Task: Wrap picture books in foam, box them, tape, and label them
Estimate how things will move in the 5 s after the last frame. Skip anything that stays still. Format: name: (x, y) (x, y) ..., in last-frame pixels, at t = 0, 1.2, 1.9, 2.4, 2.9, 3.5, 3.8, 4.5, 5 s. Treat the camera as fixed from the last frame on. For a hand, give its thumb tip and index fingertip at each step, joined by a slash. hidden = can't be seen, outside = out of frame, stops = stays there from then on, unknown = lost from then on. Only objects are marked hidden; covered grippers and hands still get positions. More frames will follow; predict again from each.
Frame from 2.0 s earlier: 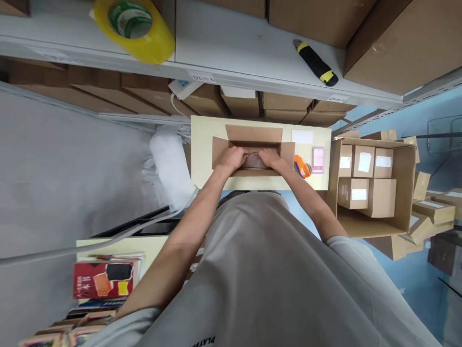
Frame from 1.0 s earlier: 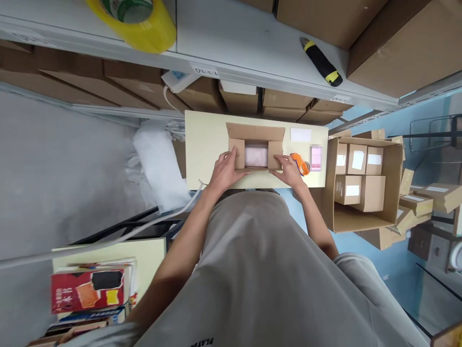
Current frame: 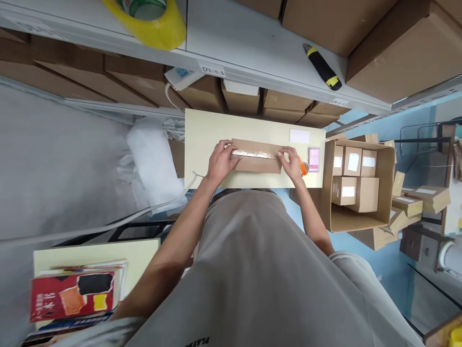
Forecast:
small cardboard box: (256, 156) (257, 152) (249, 150) (249, 150) (249, 150) (249, 150) (249, 150) (253, 151) (256, 152)
orange and blue tape dispenser: (303, 168) (297, 162) (297, 147) (258, 154) (248, 171) (259, 168) (263, 151) (262, 153) (266, 154)
left hand: (241, 157)/(238, 146) (238, 147)/(238, 146) (280, 162)/(279, 161) (247, 162)/(247, 152) (236, 160)/(236, 158) (215, 145)/(213, 148) (220, 145)/(219, 146) unknown
right hand: (278, 152)/(279, 150) (295, 167)/(296, 163) (288, 159)/(281, 152) (254, 165)/(252, 159) (251, 184)/(256, 180) (259, 173)/(274, 178) (260, 155)/(279, 157) (256, 156)/(274, 157) (261, 157)/(275, 158)

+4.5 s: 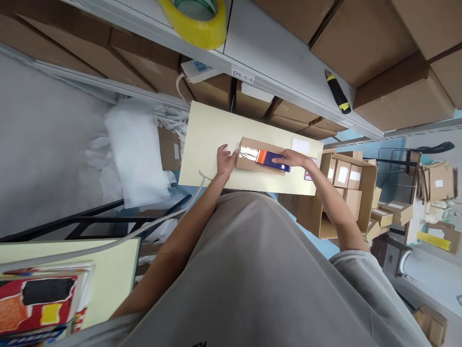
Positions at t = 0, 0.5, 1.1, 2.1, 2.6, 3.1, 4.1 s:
small cardboard box: (263, 156) (264, 157) (264, 159) (262, 156) (263, 156) (263, 159) (247, 152)
orange and blue tape dispenser: (274, 160) (274, 160) (302, 167) (295, 166) stops
right hand: (267, 162)/(282, 165) (269, 162)/(282, 165) (297, 170)/(305, 174) (292, 169)/(293, 169) (282, 161)/(282, 158) (280, 169)/(285, 166) (288, 174)/(288, 170)

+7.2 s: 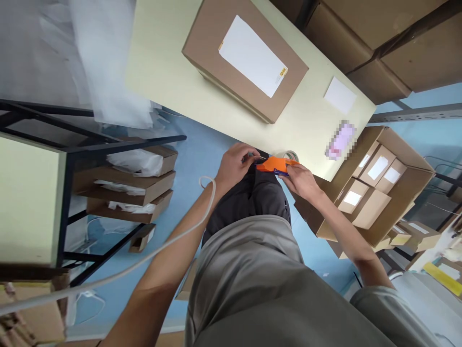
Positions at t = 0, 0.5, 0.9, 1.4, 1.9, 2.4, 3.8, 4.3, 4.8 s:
small cardboard box: (245, 61) (245, 61) (245, 61) (240, 48) (256, 50) (263, 55) (256, 77) (241, 78) (246, 78)
orange and blue tape dispenser: (277, 165) (298, 147) (296, 141) (287, 145) (282, 145) (285, 151) (282, 136) (239, 131) (227, 132)
left hand: (261, 154)/(258, 157) (247, 119)/(243, 122) (246, 106)/(244, 107) (262, 98)/(255, 83) (270, 97)/(251, 67) (267, 97)/(249, 68) (215, 62)/(210, 79) (284, 66)/(265, 61) (305, 98)/(295, 61)
right hand: (278, 176)/(284, 176) (294, 156)/(298, 158) (292, 150)/(295, 150) (283, 153)/(286, 154) (279, 153)/(280, 154) (286, 161)/(287, 161) (289, 145)/(283, 144) (235, 150)/(232, 144) (242, 152)/(236, 151)

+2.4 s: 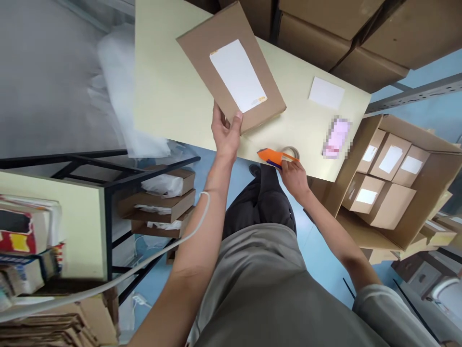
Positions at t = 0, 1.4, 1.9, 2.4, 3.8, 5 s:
small cardboard box: (233, 73) (234, 94) (218, 99) (222, 98) (219, 108) (225, 111)
orange and blue tape dispenser: (278, 157) (272, 144) (227, 147) (217, 150) (268, 157) (303, 128)
left hand: (241, 112)/(224, 88) (189, 92)/(191, 107) (249, 80)/(237, 78) (280, 104)/(264, 71) (269, 133)/(265, 108) (269, 144)/(273, 120)
right hand: (281, 168)/(283, 167) (280, 151)/(276, 150) (228, 165)/(226, 160) (235, 165)/(231, 165) (268, 167)/(270, 157) (274, 158)/(277, 147)

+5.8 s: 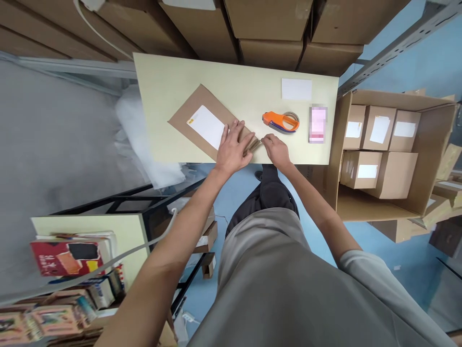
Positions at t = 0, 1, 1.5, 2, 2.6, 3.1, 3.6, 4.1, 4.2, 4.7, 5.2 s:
small cardboard box: (213, 128) (217, 133) (218, 125) (226, 127) (223, 114) (215, 114) (210, 111) stops
orange and blue tape dispenser: (281, 121) (281, 121) (281, 121) (281, 121) (281, 121) (279, 122) (283, 111) outside outside outside outside
left hand: (251, 152)/(255, 134) (200, 79)/(192, 80) (171, 96)/(179, 103) (197, 128)/(193, 120) (193, 141)/(188, 130) (192, 127)/(182, 103) (262, 128)/(264, 123) outside outside (270, 91)/(277, 79) (277, 101)/(279, 93)
right hand: (263, 142)/(260, 141) (256, 137)/(249, 142) (254, 128)/(252, 125) (247, 127)/(252, 133) (250, 141)/(251, 138) (282, 136)/(283, 128) (285, 126)/(285, 123) outside outside (318, 47)/(306, 48) (306, 97)/(302, 96)

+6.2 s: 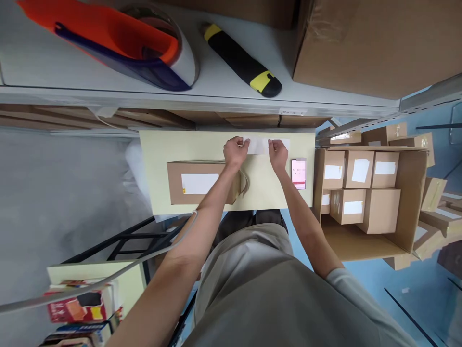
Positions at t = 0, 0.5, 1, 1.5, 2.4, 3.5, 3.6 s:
white label sheet: (258, 147) (254, 147) (242, 161) (220, 204) (151, 270) (131, 234) (135, 221)
left hand: (246, 140)/(246, 143) (242, 142)/(244, 146) (228, 159)/(229, 168) (198, 199)/(202, 200) (120, 304)/(153, 262) (95, 228)/(112, 226) (86, 220)/(96, 223)
right hand: (269, 139)/(268, 145) (266, 139)/(269, 143) (267, 138)/(269, 142) (232, 216)/(245, 213) (132, 306)/(165, 272) (143, 251)/(150, 250) (169, 234)/(172, 234)

